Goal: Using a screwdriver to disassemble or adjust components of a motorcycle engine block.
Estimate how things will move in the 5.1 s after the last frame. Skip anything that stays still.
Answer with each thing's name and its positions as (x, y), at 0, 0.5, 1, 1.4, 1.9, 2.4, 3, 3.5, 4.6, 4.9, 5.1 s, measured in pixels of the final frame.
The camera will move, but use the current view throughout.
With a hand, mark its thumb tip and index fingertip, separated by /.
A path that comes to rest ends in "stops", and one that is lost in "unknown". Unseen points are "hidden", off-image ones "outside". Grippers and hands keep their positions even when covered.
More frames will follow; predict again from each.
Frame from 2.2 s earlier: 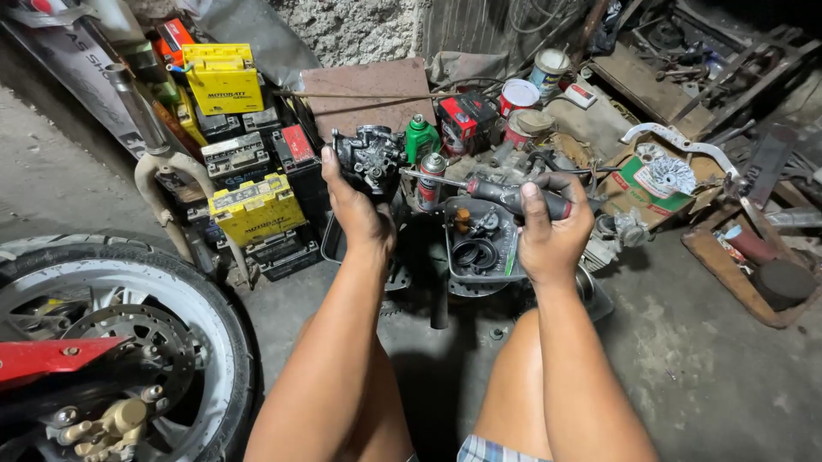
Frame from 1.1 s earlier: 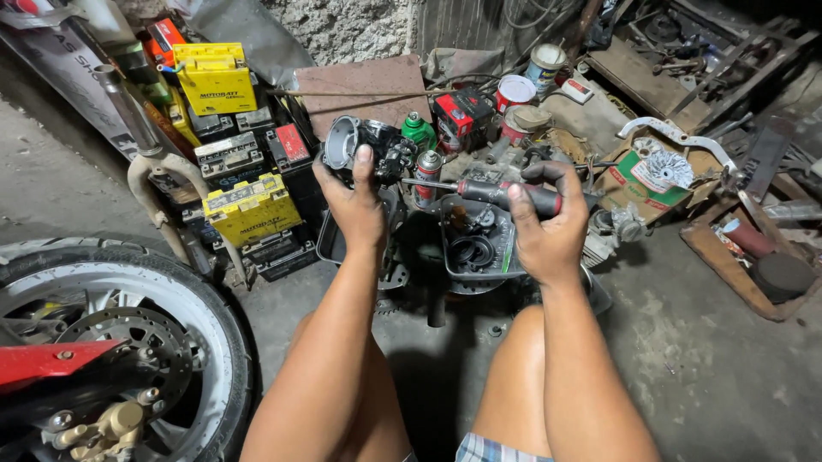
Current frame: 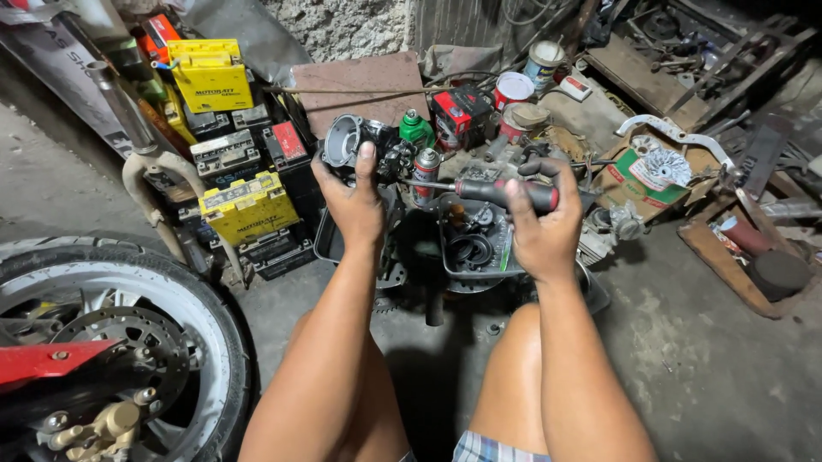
red and black screwdriver: (479, 190) (478, 191) (477, 192) (477, 191) (477, 192) (476, 192) (475, 194) (473, 195) (497, 181) (501, 164) (482, 170)
left hand: (373, 142)/(335, 142) (369, 142)/(333, 142) (369, 142)/(333, 142) (368, 142)/(331, 143) (370, 142)/(333, 142) (370, 143)/(335, 145) (369, 144)/(333, 145) (367, 145)/(332, 146) (335, 138)/(328, 148) stops
right hand: (509, 184)/(520, 173) (511, 181)/(519, 176) (495, 187)/(517, 176) (518, 179)/(513, 179) (513, 181)/(516, 175) (505, 183)/(520, 172) (511, 182)/(519, 174) (493, 189)/(515, 170) (548, 167)/(537, 178) (525, 174)/(531, 181) (502, 185)/(518, 182)

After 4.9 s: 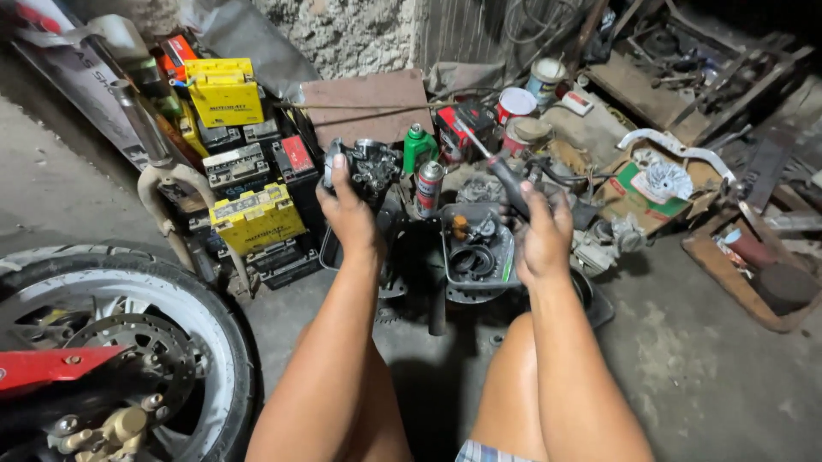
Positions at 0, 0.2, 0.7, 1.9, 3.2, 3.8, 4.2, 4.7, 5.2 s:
metal carburetor: (366, 167) (367, 164) (381, 162) (419, 181) (400, 179) (395, 181) (402, 181) stops
red and black screwdriver: (502, 172) (483, 178) (496, 192) (462, 200) (531, 185) (483, 200) (509, 191) (505, 180) (490, 190)
left hand: (338, 150)/(333, 162) (339, 148)/(334, 157) (369, 154)/(350, 155) (402, 170)/(381, 185) (364, 162)/(365, 183) (358, 159)/(363, 180) (362, 161)/(376, 171) (350, 156)/(394, 154) (355, 157)/(398, 152)
right hand: (526, 182)/(532, 189) (503, 192)/(519, 189) (464, 200)/(469, 203) (443, 211)/(446, 208) (507, 191)/(509, 198) (467, 211)/(470, 214) (495, 193)/(498, 198) (503, 188)/(502, 175) (492, 202)/(487, 180)

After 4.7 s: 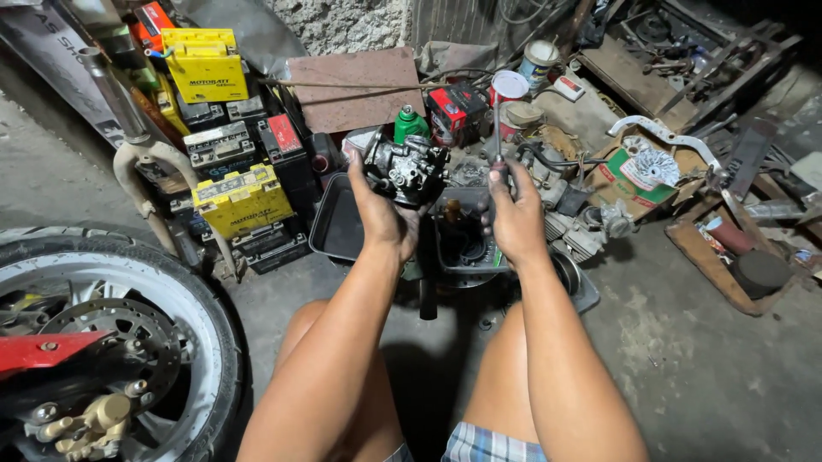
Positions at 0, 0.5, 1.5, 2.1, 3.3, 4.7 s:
metal carburetor: (403, 167) (398, 170) (390, 174) (372, 176) (363, 160) (343, 158)
red and black screwdriver: (500, 168) (485, 178) (482, 201) (450, 198) (406, 210) (398, 206)
left hand: (343, 139)/(387, 139) (348, 140)/(392, 136) (343, 148)/(388, 146) (330, 152)/(357, 156) (337, 139)/(356, 156) (312, 139)/(330, 165)
right hand: (497, 176)/(496, 163) (486, 190)/(482, 168) (477, 199)/(498, 163) (471, 188)/(458, 191) (508, 179)/(512, 169) (465, 210)/(470, 201)

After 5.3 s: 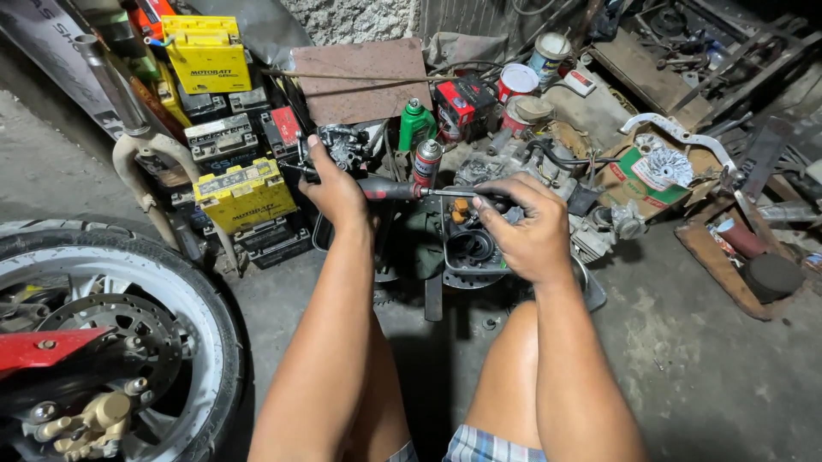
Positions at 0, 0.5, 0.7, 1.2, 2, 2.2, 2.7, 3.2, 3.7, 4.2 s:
metal carburetor: (337, 149) (339, 150) (341, 150) (357, 154) (378, 161) (364, 151) (355, 152) (360, 150) (356, 146) (353, 143)
red and black screwdriver: (408, 191) (409, 200) (411, 199) (423, 205) (461, 173) (457, 180) (442, 207) (449, 202) (460, 188) (463, 189)
left hand: (315, 126)/(310, 166) (323, 121)/(310, 158) (327, 125)/(314, 159) (341, 138)/(336, 166) (358, 144)/(361, 169) (339, 129)/(369, 145) (325, 123)/(363, 145) (336, 125)/(370, 145) (344, 122)/(363, 140) (342, 140)/(333, 156)
right hand: (477, 201)/(477, 190) (474, 212)/(471, 207) (469, 213)/(468, 203) (458, 231)/(456, 200) (440, 190)/(457, 157) (464, 191)/(465, 152) (442, 219)/(437, 191) (454, 210)/(448, 184) (481, 199)/(486, 183) (504, 174)/(492, 201)

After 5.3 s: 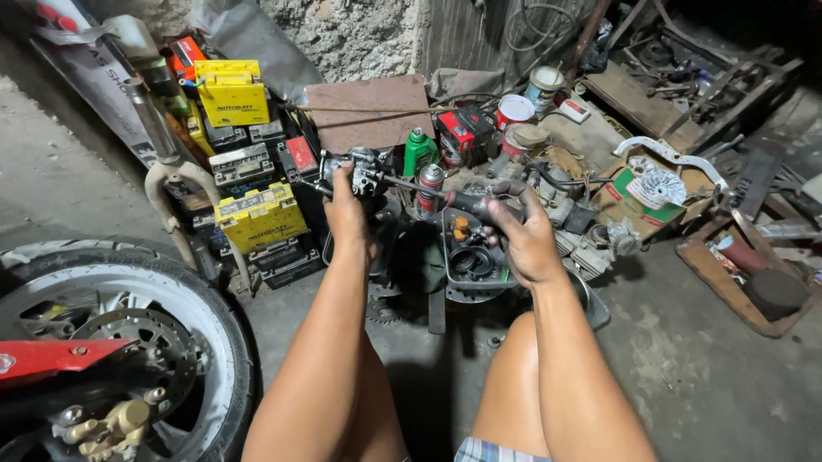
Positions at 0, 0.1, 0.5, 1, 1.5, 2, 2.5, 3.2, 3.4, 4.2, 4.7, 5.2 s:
right hand: (491, 201)/(497, 188) (493, 200)/(500, 188) (492, 196)/(495, 192) (491, 201)/(495, 193) (511, 191)/(495, 200) (496, 192)/(494, 191) (494, 191)/(497, 184) (494, 199)/(500, 188) (507, 189)/(497, 195) (495, 194)/(496, 185) (494, 196)/(494, 190) (515, 186)/(498, 193)

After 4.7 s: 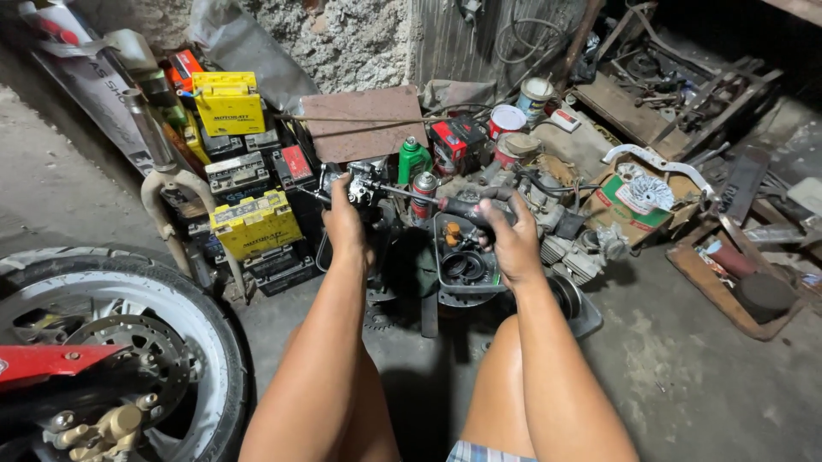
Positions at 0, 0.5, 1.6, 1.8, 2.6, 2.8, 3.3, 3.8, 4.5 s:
right hand: (484, 199)/(484, 193) (504, 189)/(487, 196) (483, 202)/(490, 190) (500, 194)/(488, 197) (503, 190)/(489, 196) (486, 199)/(489, 189) (486, 198)/(488, 188) (493, 192)/(484, 194) (493, 193)/(484, 194)

